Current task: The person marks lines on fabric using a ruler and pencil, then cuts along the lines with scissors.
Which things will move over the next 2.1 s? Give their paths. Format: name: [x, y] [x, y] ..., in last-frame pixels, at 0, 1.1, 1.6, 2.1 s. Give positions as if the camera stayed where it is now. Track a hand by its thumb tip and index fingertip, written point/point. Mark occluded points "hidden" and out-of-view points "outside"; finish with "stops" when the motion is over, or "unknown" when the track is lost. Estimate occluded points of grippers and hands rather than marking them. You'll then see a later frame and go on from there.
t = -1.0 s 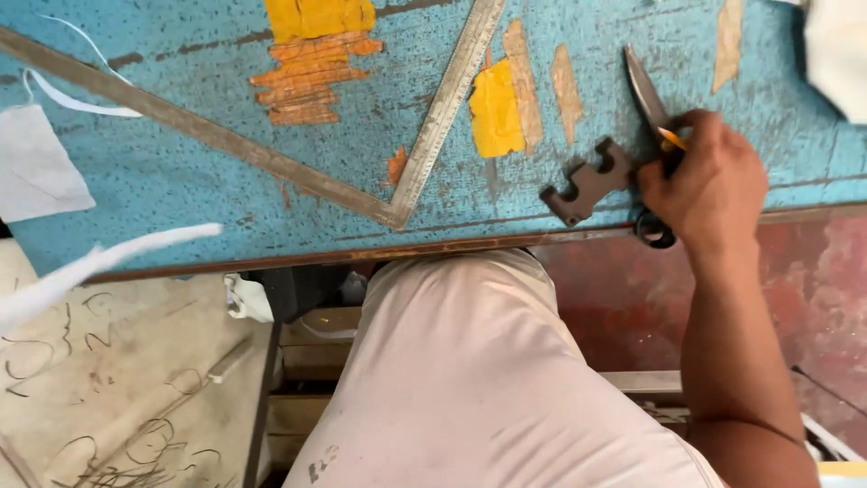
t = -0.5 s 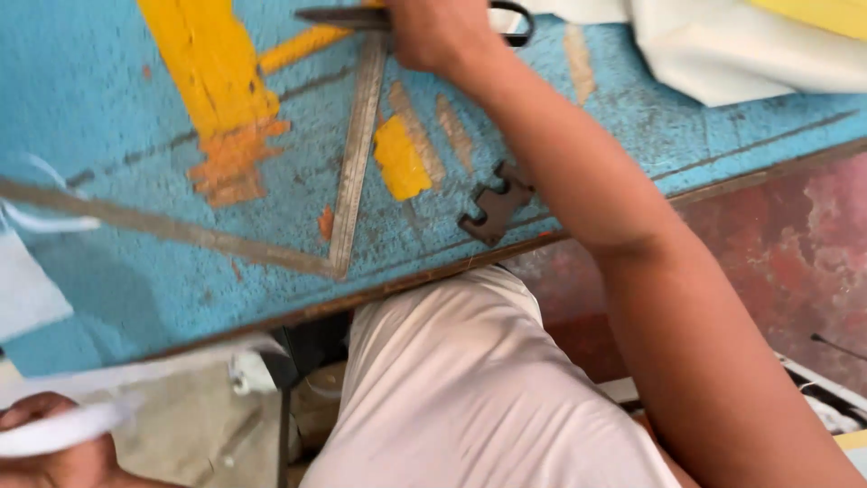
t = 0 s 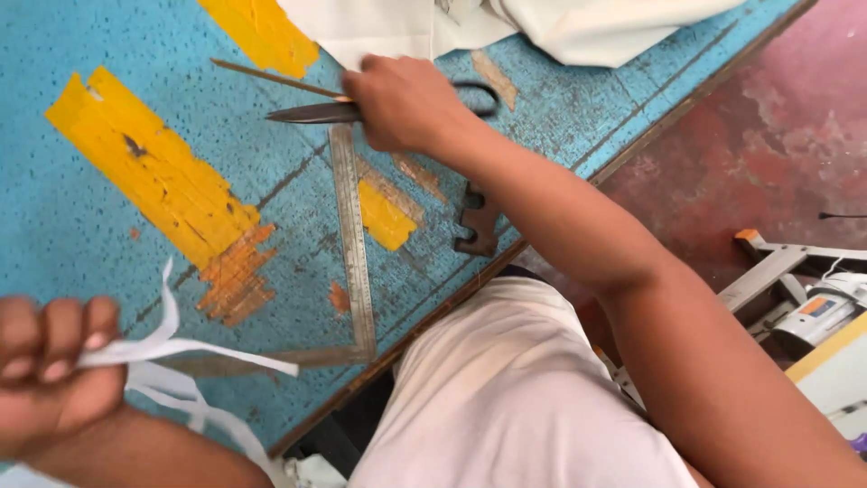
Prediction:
black-handled scissors: [379, 108] outside hidden hidden
white fabric strips: [142, 352] outside [395, 36] [402, 134]
bundle of white and yellow fabric: [583, 24] outside outside outside
left hand: outside/[5, 383] outside outside outside
right hand: [371, 106]/[365, 106] outside unknown

